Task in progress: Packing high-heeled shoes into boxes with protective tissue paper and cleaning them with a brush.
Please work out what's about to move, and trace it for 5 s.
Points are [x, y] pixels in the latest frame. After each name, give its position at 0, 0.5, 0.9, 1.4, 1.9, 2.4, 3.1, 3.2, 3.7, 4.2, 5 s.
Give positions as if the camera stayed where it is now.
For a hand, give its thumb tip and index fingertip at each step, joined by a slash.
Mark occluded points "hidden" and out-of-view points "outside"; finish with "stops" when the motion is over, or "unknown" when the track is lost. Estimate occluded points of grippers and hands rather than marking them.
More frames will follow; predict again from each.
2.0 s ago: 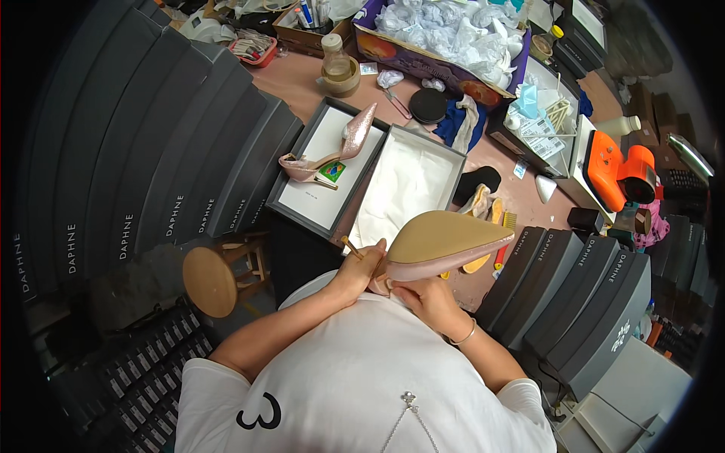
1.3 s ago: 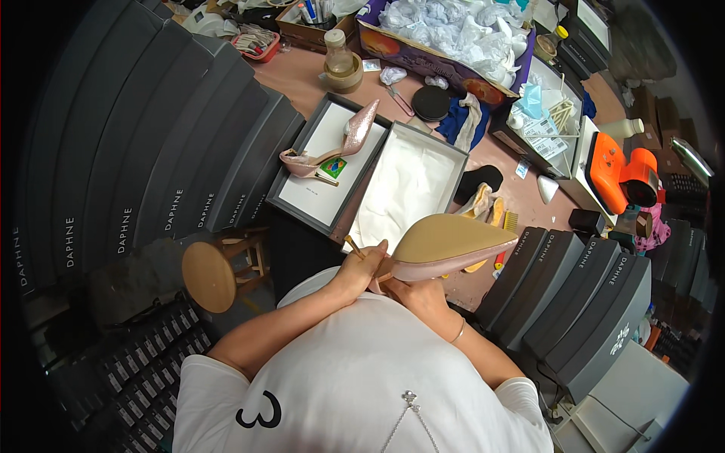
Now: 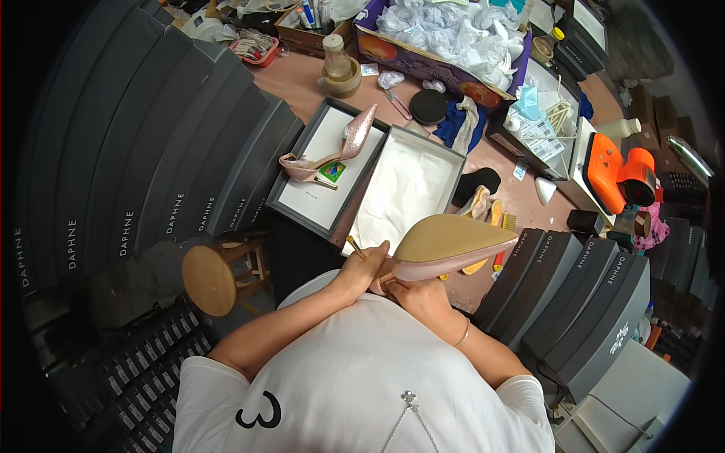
pink glitter high-heeled shoe: [432, 251] [430, 246] [430, 248] [428, 247] [425, 245] [426, 246] [422, 226] [413, 215] [398, 185] stops
pink glitter high-heeled shoe: [335, 151] [335, 151] [335, 151] [335, 151] [335, 151] [335, 151] [335, 151] [335, 151] [336, 159] [337, 188] [341, 182]
white cleaning cloth: hidden hidden hidden hidden hidden hidden [419, 284] [429, 277] [415, 258] [420, 241] [381, 88]
left hand: [384, 241]/[393, 264] [385, 242]/[392, 265] [384, 241]/[393, 264] [384, 242]/[390, 265] [382, 237]/[396, 259] [385, 240]/[395, 262] [381, 228]/[394, 245] [381, 222]/[395, 238] [301, 167]/[298, 170] [319, 234]/[301, 204] [329, 191]/[323, 180]
right hand: [395, 291]/[393, 285] [396, 288]/[391, 282] [394, 288]/[390, 281] [396, 291]/[395, 285] [398, 287]/[391, 277] [402, 290]/[392, 281] [425, 274]/[421, 269] [433, 264]/[431, 259] [412, 244]/[410, 240] [415, 216]/[411, 204] [409, 208]/[411, 201]

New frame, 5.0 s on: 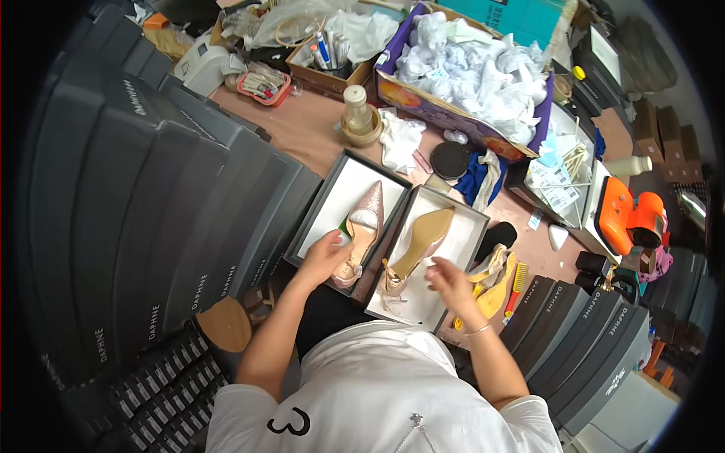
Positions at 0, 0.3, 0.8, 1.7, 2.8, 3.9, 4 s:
pink glitter high-heeled shoe: [418, 247] [418, 245] [392, 284] [421, 289] [501, 369] outside outside
white tissue shoe bag: [436, 266] [436, 266] [436, 266] [436, 266] [428, 264] [420, 404] [407, 395]
crumpled paper stuffing wad: hidden hidden [391, 243] [423, 262] hidden hidden hidden
left hand: [350, 249]/[342, 233] [369, 263]/[356, 222] [384, 270]/[381, 250] [413, 280]/[410, 266] [434, 219]/[436, 213] [432, 423]/[449, 428] [439, 428]/[454, 429]
right hand: [429, 268]/[430, 258] [400, 269]/[400, 269] [424, 358]/[422, 326] [427, 353]/[463, 311] [493, 389]/[483, 348] outside outside/[419, 447]

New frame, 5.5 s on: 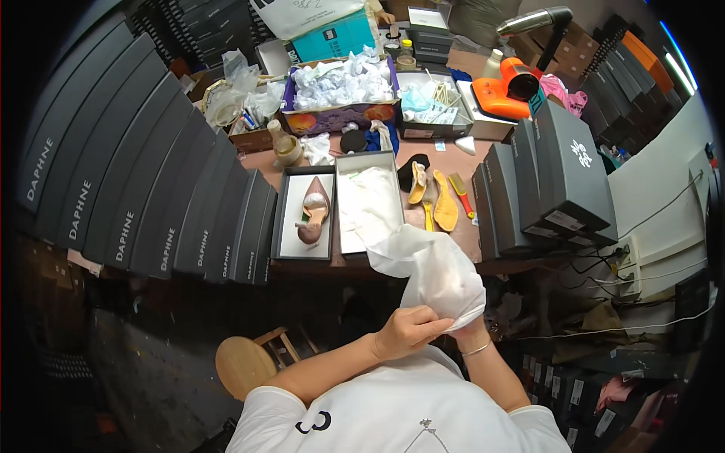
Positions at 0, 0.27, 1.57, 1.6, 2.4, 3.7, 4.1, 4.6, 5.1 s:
pink glitter high-heeled shoe: [445, 283] hidden hidden hidden hidden [323, 181] [323, 181] hidden hidden
pink glitter high-heeled shoe: [313, 212] [313, 212] [313, 212] [313, 212] [313, 212] [313, 212] [313, 212] [352, 192] [420, 224]
white tissue shoe bag: [433, 272] [404, 246] [451, 200] [453, 208] [291, 144] [330, 180] [330, 180] [330, 180] hidden
white tissue shoe bag: [368, 204] [368, 204] [368, 204] [368, 204] [351, 215] [298, 247] [265, 291] [281, 215] [360, 182]
left hand: [436, 327]/[451, 318] [414, 300]/[429, 290] [410, 231]/[404, 210] [416, 248]/[417, 223] [276, 168]/[275, 160] [272, 262]/[279, 265] [241, 306]/[240, 298] [276, 204]/[273, 209] [328, 179]/[335, 173]
right hand: [447, 291]/[433, 274] [415, 264]/[407, 245] [456, 214]/[443, 213] [458, 216]/[450, 215] [353, 235]/[367, 225] [288, 256]/[275, 252] [309, 250]/[314, 216] [395, 200]/[375, 197] [435, 225]/[422, 217]

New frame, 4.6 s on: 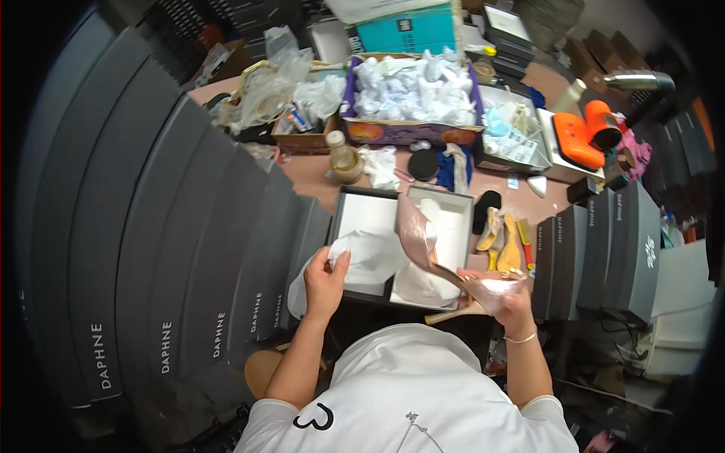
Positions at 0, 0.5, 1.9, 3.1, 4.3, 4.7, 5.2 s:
pink glitter high-heeled shoe: [447, 266] [514, 311] hidden hidden hidden hidden hidden
white tissue shoe bag: [428, 272] hidden hidden [454, 239] hidden hidden [421, 241]
white tissue shoe bag: [349, 263] [448, 235] [489, 269] [399, 259] [431, 240] [440, 239] [440, 243]
left hand: [347, 254]/[341, 256] [414, 233]/[421, 225] [465, 344]/[485, 342] [393, 251]/[395, 240] [425, 227]/[418, 216] [437, 238]/[414, 215] [438, 268]/[429, 255]
right hand: [498, 298]/[471, 277] [520, 314]/[507, 298] [462, 279]/[464, 256] [443, 266]/[446, 244] [433, 256]/[435, 233] [456, 261]/[460, 240] [449, 259]/[463, 222]

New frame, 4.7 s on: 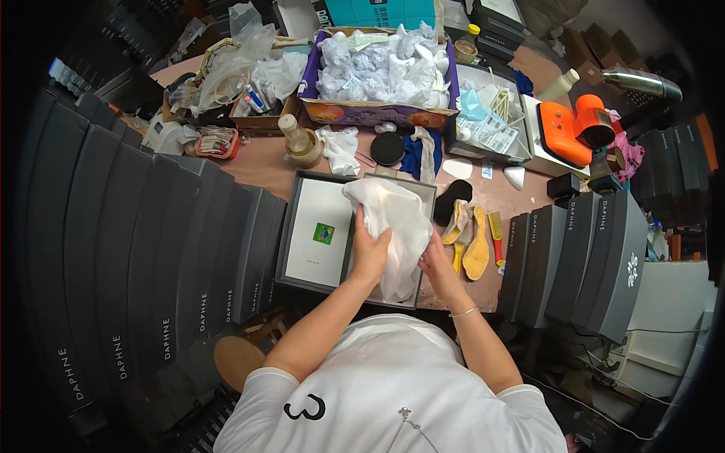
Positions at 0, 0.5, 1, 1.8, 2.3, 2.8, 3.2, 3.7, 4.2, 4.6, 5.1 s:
pink glitter high-heeled shoe: hidden hidden hidden hidden [388, 262] [373, 260] [375, 261] [378, 257] [386, 257] [399, 260] [419, 264]
white tissue shoe bag: hidden [357, 244] [357, 244] [357, 244] [396, 257] [379, 254] [383, 253] [386, 262] [402, 264] [435, 264] [429, 256]
white tissue shoe bag: [394, 232] [397, 235] [394, 234] [423, 238] [474, 268] [476, 274] [492, 252] stops
left hand: [391, 231]/[368, 204] [394, 261]/[386, 245] [388, 266]/[382, 238] [448, 264]/[450, 240] [383, 245]/[393, 231] [353, 269]/[360, 268] [347, 271]/[355, 264] [356, 275]/[366, 271] [358, 270]/[375, 257] [409, 276]/[414, 261] [388, 264]/[390, 257]
right hand: [411, 256]/[419, 231] [406, 251]/[423, 212] [432, 270]/[453, 221] [428, 269]/[450, 233] [480, 281]/[483, 264] [483, 287]/[488, 270] [496, 267]/[510, 251] [405, 267]/[400, 245] [435, 282]/[429, 273] [420, 302]/[418, 299] [434, 275]/[439, 263]

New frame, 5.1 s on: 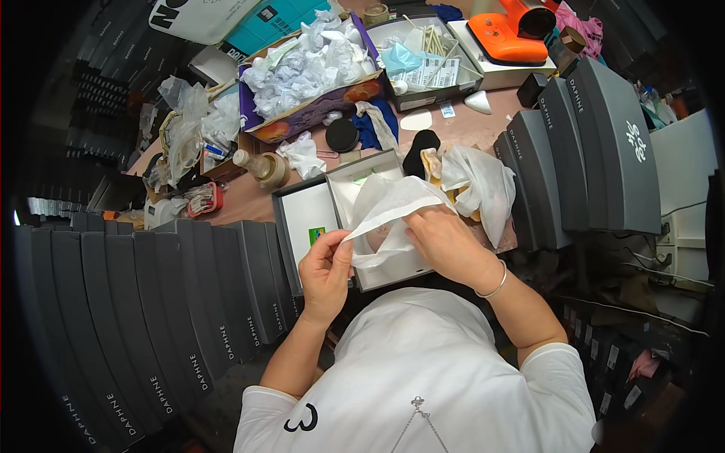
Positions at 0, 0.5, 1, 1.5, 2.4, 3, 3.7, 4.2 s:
pink glitter high-heeled shoe: [382, 230] [369, 228] [355, 226] [397, 246] [374, 248] [359, 239] [373, 240] [370, 255]
white tissue shoe bag: [391, 217] [392, 232] [385, 237] [271, 219] [307, 236] stops
crumpled paper stuffing wad: hidden hidden hidden [389, 233] [363, 231] [384, 197] stops
flat white toe insert: [416, 121] [416, 121] [416, 121] [416, 121] [416, 121] [416, 123] [402, 120] [364, 226]
left hand: [349, 241]/[352, 234] [389, 272]/[388, 262] [316, 243]/[328, 232] [226, 211]/[225, 202] [344, 242]/[377, 235] [325, 245]/[359, 233] [337, 244]/[371, 231] [337, 255]/[368, 239]
right hand: [411, 234]/[413, 221] [381, 255]/[379, 238] [384, 281]/[367, 256] [453, 268]/[458, 264] [375, 233]/[376, 229] [415, 140]/[430, 136] [416, 128]/[416, 127] [377, 254]/[377, 250]

